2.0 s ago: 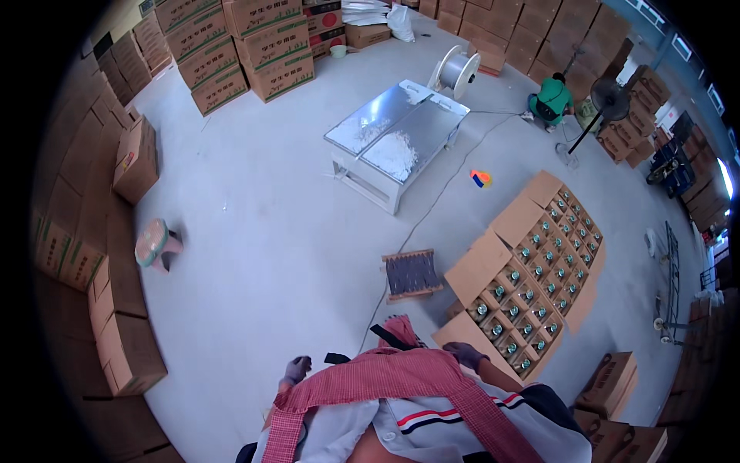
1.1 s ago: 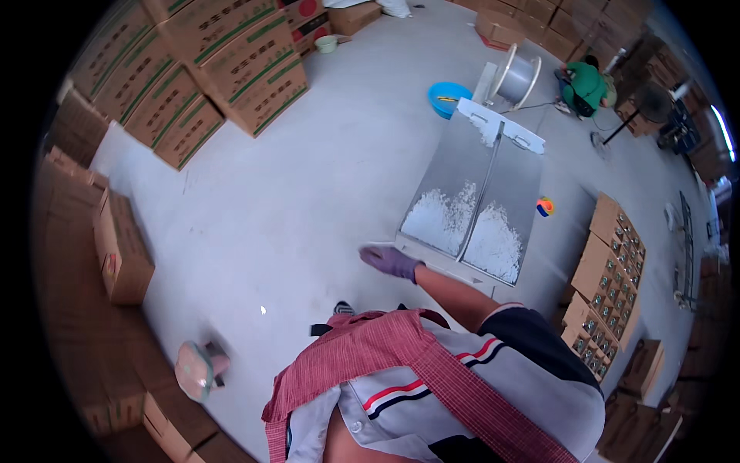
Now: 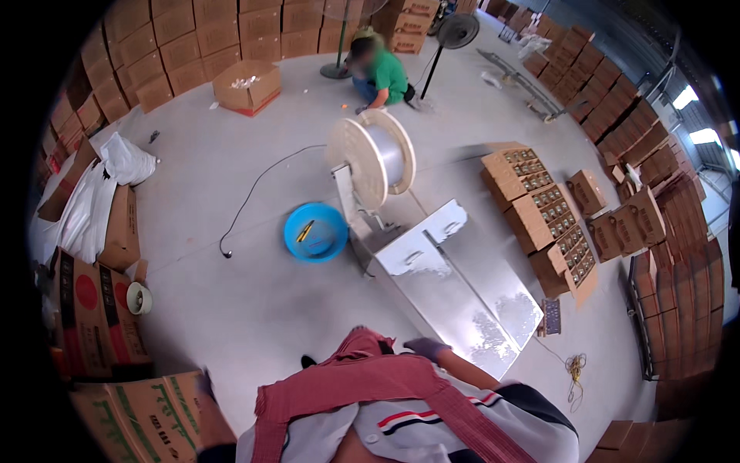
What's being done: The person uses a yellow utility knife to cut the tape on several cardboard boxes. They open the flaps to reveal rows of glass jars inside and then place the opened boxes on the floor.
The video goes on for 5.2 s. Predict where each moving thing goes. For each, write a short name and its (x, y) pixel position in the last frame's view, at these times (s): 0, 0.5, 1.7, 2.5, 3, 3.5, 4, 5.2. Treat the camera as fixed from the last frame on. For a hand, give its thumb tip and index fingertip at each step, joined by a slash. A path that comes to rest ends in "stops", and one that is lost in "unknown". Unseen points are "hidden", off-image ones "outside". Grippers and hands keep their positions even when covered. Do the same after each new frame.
yellow utility knife: (304, 231) (304, 231) (292, 236) (270, 232) (308, 267) (335, 257) (247, 166) (211, 191)
blue plastic basin with red lettering: (316, 233) (316, 233) (301, 243) (300, 270) (312, 306) (326, 293) (311, 198) (239, 215)
light blue basin with flower pattern: hidden hidden hidden (340, 262) (350, 310) (368, 323) (362, 358) (419, 283)
left hand: (207, 354)/(208, 359) (272, 228)/(272, 226) (285, 242)/(290, 247) (276, 231)/(284, 225) (308, 278)/(312, 278) (341, 281)/(338, 278) (255, 182)/(264, 184) (220, 202)/(221, 198)
right hand: (401, 355)/(406, 347) (360, 269)/(366, 273) (310, 276)/(310, 283) (324, 344)/(353, 336) (325, 342)/(343, 330) (359, 339)/(367, 336) (382, 409)/(378, 408) (417, 313)/(415, 316)

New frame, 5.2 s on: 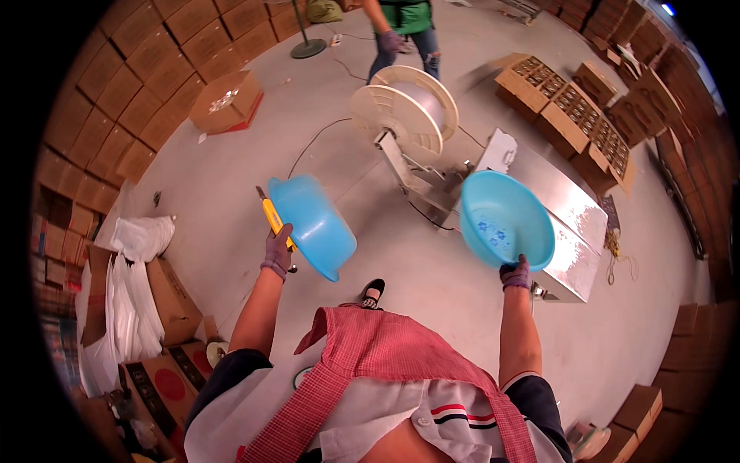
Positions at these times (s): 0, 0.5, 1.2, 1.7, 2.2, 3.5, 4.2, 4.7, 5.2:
yellow utility knife: (274, 218) (332, 214) (518, 353) (571, 362) (541, 337) (690, 285) (684, 222) (677, 171) (686, 141)
blue plastic basin with red lettering: (312, 227) (355, 222) (499, 313) (550, 403) (586, 425) (684, 322) (688, 261) (668, 224) (668, 224)
light blue basin with flower pattern: (506, 222) (572, 197) stops
left hand: (290, 225)/(288, 219) (344, 229)/(342, 226) (510, 371)/(512, 362) (572, 369)/(567, 367) (540, 345)/(537, 338) (691, 287)/(689, 284) (686, 225)/(683, 222) (677, 169)/(675, 171) (677, 132)/(675, 130)
right hand: (522, 252)/(519, 256) (444, 262)/(445, 254) (507, 362)/(503, 355) (515, 431)/(521, 431) (568, 436)/(565, 436) (680, 340)/(677, 339) (686, 268)/(686, 272) (689, 184)/(685, 184) (687, 140)/(684, 139)

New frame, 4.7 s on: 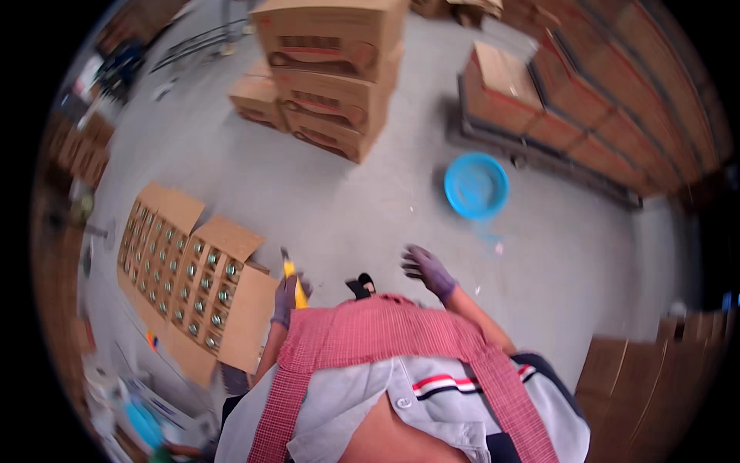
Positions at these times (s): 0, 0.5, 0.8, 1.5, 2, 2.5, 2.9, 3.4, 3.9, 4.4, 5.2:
yellow utility knife: (294, 281) (371, 90) outside outside outside (259, 6) (263, 42) (291, 51) (260, 93) (242, 92) (301, 40)
cardboard box with red print: (259, 97) (259, 97) (259, 97) (259, 97) (259, 97) (259, 97) (259, 97) (291, 85) (286, 78) (283, 67) (289, 62)
left hand: (292, 275)/(300, 274) (300, 114)/(304, 107) (217, 9)/outside (237, 43)/(240, 40) (231, 51)/(233, 52) (243, 53)/(245, 55) (245, 46)/(247, 49) (289, 55)/(296, 49) (290, 53)/(297, 48) (254, 69)/(263, 66) (301, 41)/(299, 42)
right hand: (414, 249)/(406, 248) (362, 92)/(359, 94) outside outside outside (259, 5)/(268, 4) (258, 41)/(265, 43) (288, 51)/(291, 52) (257, 92)/(260, 93) (244, 90)/(244, 94) (277, 63)/(280, 66)

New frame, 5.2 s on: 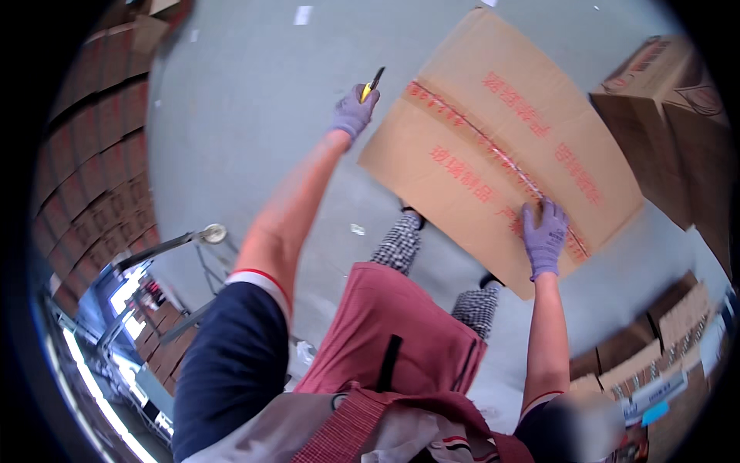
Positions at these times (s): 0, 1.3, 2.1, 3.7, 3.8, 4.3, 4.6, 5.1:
yellow utility knife: (368, 91) (418, 262) (510, 276) (496, 240) (490, 224) (348, 116) (368, 105) (406, 181)
cardboard box with red print: (499, 156) (468, 215) (497, 157) (445, 207) (445, 207) (432, 200) (433, 181) (429, 214)
left hand: (379, 92)/(372, 98) (419, 256)/(409, 255) (509, 271)/(505, 267) (552, 219)/(546, 214) (553, 221)/(550, 215) (361, 170)/(350, 169) (361, 170)/(357, 166) (408, 182)/(410, 176)
right hand: (531, 207)/(547, 201) (539, 255)/(553, 228) outside (492, 233)/(488, 232) (478, 212)/(477, 213) (354, 112)/(358, 100) (375, 107)/(374, 100) (399, 167)/(386, 165)

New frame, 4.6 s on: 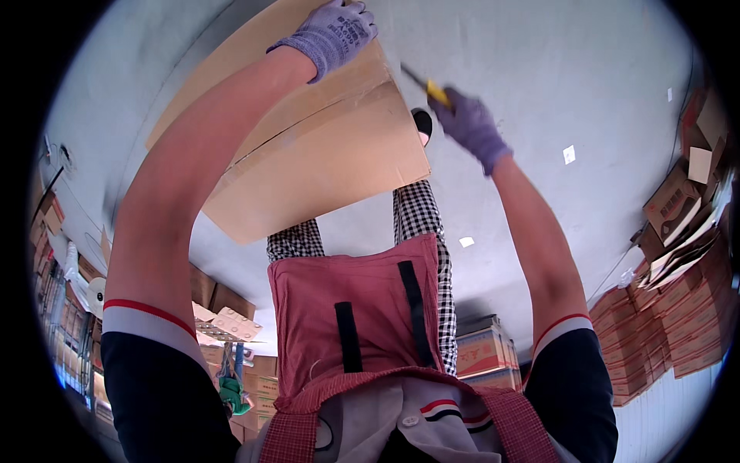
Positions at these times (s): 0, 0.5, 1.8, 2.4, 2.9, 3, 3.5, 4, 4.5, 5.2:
yellow utility knife: (437, 94) (313, 124) (230, 123) (102, 105) (117, 177) (121, 187) (136, 221) (197, 204) (170, 164) (358, 440)
cardboard box with red print: (303, 127) (260, 137) (258, 188) (237, 171) (280, 149) (277, 143) (234, 157) (286, 132) (262, 93) hidden
left hand: (353, 32)/(364, 23) (312, 133)/(319, 119) (236, 127)/(222, 98) (136, 64)/(157, 43) (203, 15)/(200, 8) (199, 26)/(207, 19) (140, 219)/(136, 210) (197, 200)/(202, 193) (174, 154)/(180, 153) (351, 386)/(368, 374)
right hand: (429, 108)/(437, 99) (338, 139)/(346, 104) (358, 270)/(367, 267) (390, 278)/(382, 265) (391, 192)/(398, 186) (389, 202)/(406, 188) (504, 157)/(512, 129) (450, 142)/(464, 127) (365, 146)/(345, 126) (353, 445)/(360, 436)

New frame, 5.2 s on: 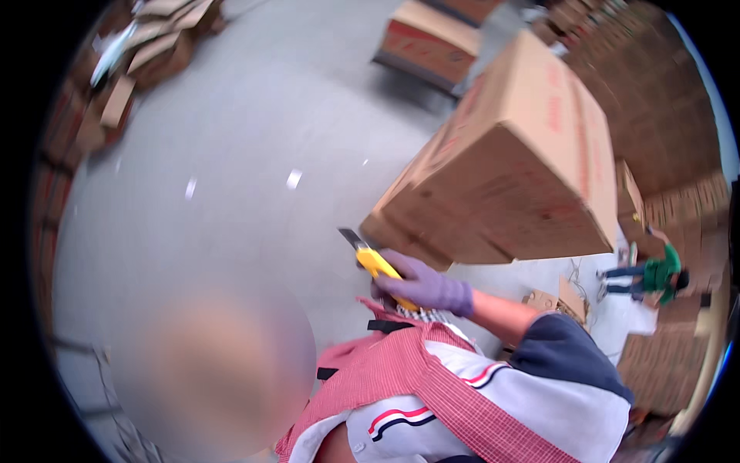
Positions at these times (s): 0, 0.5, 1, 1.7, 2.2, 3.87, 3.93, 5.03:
yellow utility knife: (379, 269) (606, 235) (577, 225) (539, 108) (586, 330) (486, 34) (484, 30) hidden
cardboard box with red print: (532, 162) (532, 162) (511, 148) (500, 148) (486, 192) (483, 184) (484, 184) (508, 177)
left hand: (293, 315)/(281, 300) (520, 56)/(524, 41) (526, 42)/(508, 37) (473, 48)/(472, 45) (458, 39)/(459, 40) (485, 35)/(476, 40) (486, 31)/(477, 35) (472, 26)/(467, 32)
right hand: (379, 282)/(367, 269) (612, 223)/(609, 222) (593, 213)/(590, 221) (546, 117)/(550, 114) (580, 334)/(578, 338) (577, 292)/(586, 281) (584, 288)/(585, 284) (575, 245)/(606, 254)

